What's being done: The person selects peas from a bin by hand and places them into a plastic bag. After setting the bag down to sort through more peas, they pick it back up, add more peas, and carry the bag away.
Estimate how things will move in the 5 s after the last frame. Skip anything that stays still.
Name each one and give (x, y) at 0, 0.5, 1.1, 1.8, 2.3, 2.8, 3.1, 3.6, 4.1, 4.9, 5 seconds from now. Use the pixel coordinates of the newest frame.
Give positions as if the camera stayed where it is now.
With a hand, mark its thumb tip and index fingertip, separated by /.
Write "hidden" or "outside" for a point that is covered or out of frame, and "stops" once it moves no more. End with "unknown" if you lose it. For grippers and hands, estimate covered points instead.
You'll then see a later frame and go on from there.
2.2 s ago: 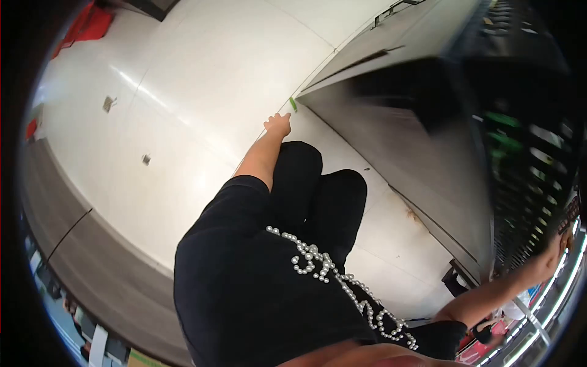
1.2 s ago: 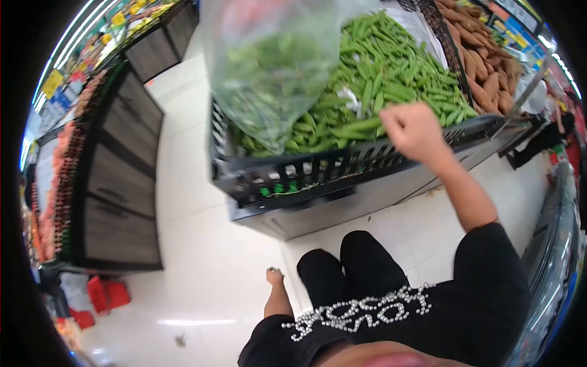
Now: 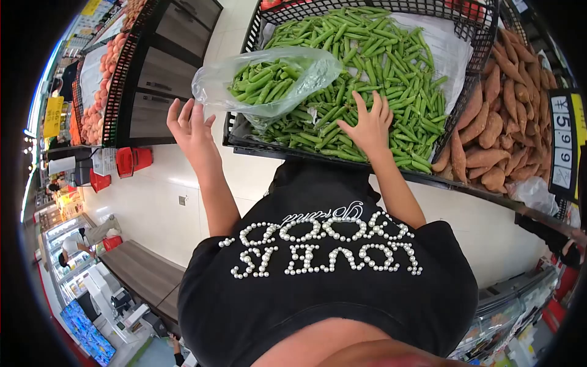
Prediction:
clear plastic bag of pea pods: (268, 84) (268, 84) (289, 88) (296, 86) (278, 85) (268, 97) (269, 99) (268, 95) (271, 93) (267, 102) (269, 102)
single green pea pod: hidden hidden hidden (359, 123) (289, 87) hidden hidden hidden hidden hidden hidden
small bunch of green pea pods: hidden hidden hidden hidden hidden hidden hidden hidden (352, 106) (254, 84) (250, 84)
left hand: (201, 104)/(179, 98) (235, 61)/(208, 38) (227, 59)/(228, 69) (237, 56)/(240, 68) (211, 52)/(220, 62) (210, 62)/(219, 74) (207, 66)/(216, 74) (209, 61)/(221, 67) (209, 68)/(215, 77) (217, 59)/(225, 66) (218, 59)/(226, 66)
right hand: (342, 123)/(354, 99) (330, 142)/(338, 107) (324, 122)/(339, 109) (353, 112)/(363, 110) (273, 93)/(319, 76) (271, 94)/(263, 80) (351, 103)/(366, 85) (323, 125)/(335, 112) (347, 105)/(356, 104) (254, 88)/(250, 79) (253, 91)/(246, 82)

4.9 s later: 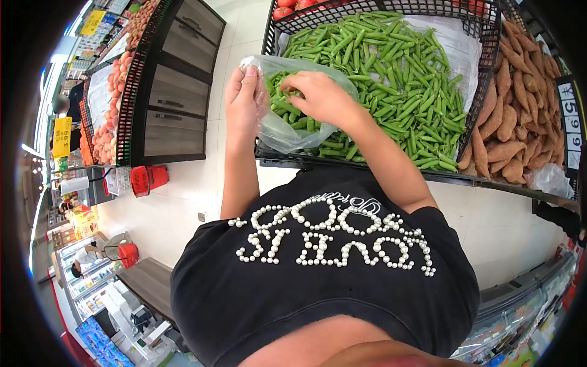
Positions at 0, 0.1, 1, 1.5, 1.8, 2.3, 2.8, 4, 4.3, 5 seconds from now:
clear plastic bag of pea pods: (295, 112) (298, 112) (302, 104) (300, 107) (300, 107) (299, 106) (291, 118) (303, 98) stops
handful of green pea pods: hidden hidden hidden hidden (392, 116) (410, 93) (291, 90) hidden hidden hidden
left hand: (250, 67)/(259, 74) (251, 67)/(260, 74) (247, 71)/(256, 78) (241, 75)/(251, 80) (242, 76)/(251, 83) (247, 75)/(253, 81) (246, 74)/(254, 76) (240, 69)/(249, 72) (240, 68)/(249, 70) (239, 71)/(248, 75)
right hand: (288, 98)/(283, 88) (287, 100)/(279, 91) (362, 138)/(372, 120) (375, 131)/(379, 119) (387, 117)/(392, 107) (414, 77)/(424, 71) (288, 99)/(299, 81) (368, 114)/(380, 94) (373, 129)/(381, 105) (372, 129)/(379, 106)

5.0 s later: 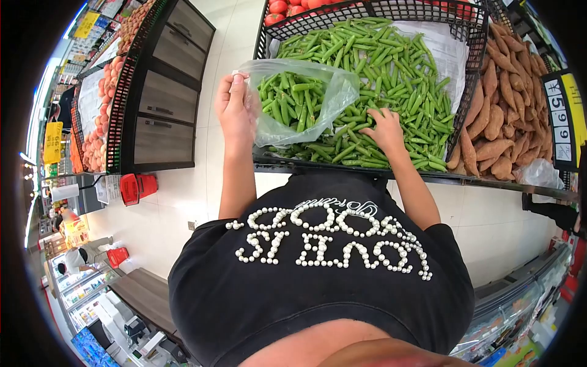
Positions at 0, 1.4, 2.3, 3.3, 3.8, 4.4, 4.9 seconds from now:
clear plastic bag of pea pods: (297, 101) (283, 117) (293, 101) (295, 101) (294, 102) (293, 102) (298, 100)
handful of green pea pods: hidden hidden hidden hidden hidden (366, 118) (392, 90)
left hand: (236, 75)/(245, 79) (218, 76)/(227, 74) (236, 74)/(245, 74) (234, 77)/(244, 76) (234, 78)/(242, 77) (233, 81)/(241, 80) (241, 71)/(250, 69)
right hand: (363, 133)/(369, 110) (269, 102)/(266, 77) (347, 94)/(340, 85) (342, 104)/(356, 81) (353, 128)/(352, 105) (361, 122)/(364, 114) (392, 81)/(396, 75)

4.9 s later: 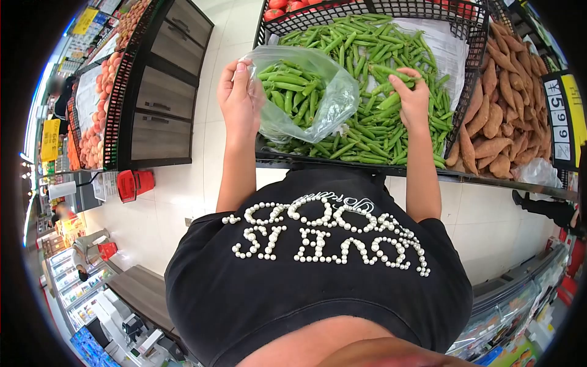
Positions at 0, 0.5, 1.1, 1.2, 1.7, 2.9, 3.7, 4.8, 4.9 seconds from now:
clear plastic bag of pea pods: (298, 94) (294, 105) (301, 95) (300, 95) (297, 96) (295, 97) (294, 107) (296, 97) (295, 99)
handful of green pea pods: (393, 85) (287, 81) hidden hidden hidden hidden hidden hidden hidden
handful of green pea pods: hidden hidden hidden hidden hidden (368, 105) (298, 76) hidden hidden
left hand: (241, 63)/(250, 62) (240, 62)/(250, 61) (236, 62)/(245, 61) (235, 63)/(244, 62) (230, 68)/(238, 65) (229, 68)/(237, 66) (237, 65)/(246, 63) (231, 62)/(241, 64) (229, 63)/(240, 65)
right hand: (392, 77)/(396, 71) (292, 86)/(290, 71) (360, 87)/(363, 77) (345, 107)/(356, 86) (328, 135)/(337, 106) (362, 97)/(369, 87) (295, 83)/(299, 58) (350, 114)/(348, 107) (352, 128)/(353, 118)

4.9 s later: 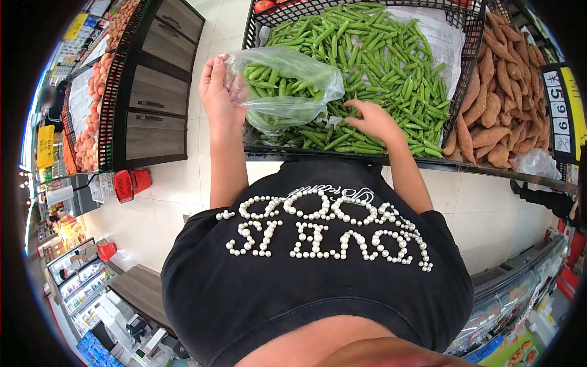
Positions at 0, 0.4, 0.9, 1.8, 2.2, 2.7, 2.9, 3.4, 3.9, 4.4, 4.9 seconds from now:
clear plastic bag of pea pods: (284, 90) (285, 89) (269, 80) (320, 105) (326, 114) (348, 93) (341, 106) (353, 99) (353, 94) (363, 103) (367, 108)
left hand: (216, 57)/(227, 58) (230, 57)/(235, 65) (191, 55)/(189, 72) (258, 79)/(276, 83) (278, 109)/(289, 113) (302, 102)/(302, 93) (311, 106)/(317, 96) (314, 99)/(311, 91) (317, 73)/(328, 72) (312, 81)/(324, 78) (312, 84)/(322, 78)
right hand: (346, 118)/(347, 108) (328, 93)/(332, 104) (339, 28)/(348, 52) (370, 97)/(359, 88) (352, 117)/(346, 106) (369, 95)/(360, 87) (381, 79)/(371, 76) (397, 98)/(389, 90) (411, 104)/(424, 87) (401, 102)/(418, 83) (404, 109)/(413, 91)

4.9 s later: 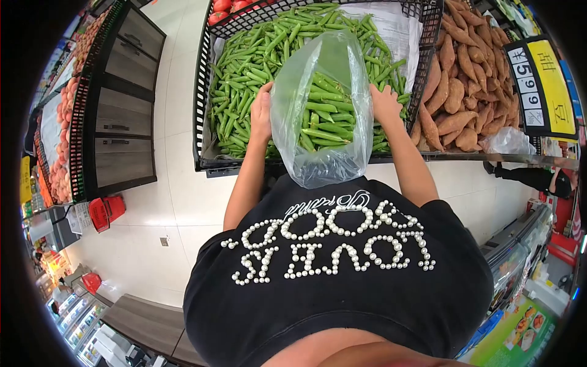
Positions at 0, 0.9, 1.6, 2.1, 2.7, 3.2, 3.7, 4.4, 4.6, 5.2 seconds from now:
clear plastic bag of pea pods: (323, 110) (319, 93) (320, 97) (308, 93) (308, 89) (321, 89) (320, 89) (315, 88) (314, 89) (319, 84)
handful of green pea pods: hidden (392, 88) (362, 33) hidden hidden hidden hidden hidden hidden hidden
left hand: (265, 92)/(275, 85) (303, 139)/(288, 92) (278, 75)/(268, 50) (258, 75)/(248, 57) (249, 87)/(246, 73) (243, 92)/(239, 81) (286, 126)/(283, 110) (317, 133)/(319, 116) (322, 145)/(327, 133) (348, 139)/(336, 130)
right hand: (363, 106)/(371, 86) (384, 89)/(393, 78) (369, 23)/(379, 2) (309, 139)/(304, 127) (299, 130)/(284, 116) (365, 105)/(368, 103) (353, 100)/(357, 81) (357, 100)/(363, 84) (360, 99)/(366, 89) (403, 33)/(411, 28)

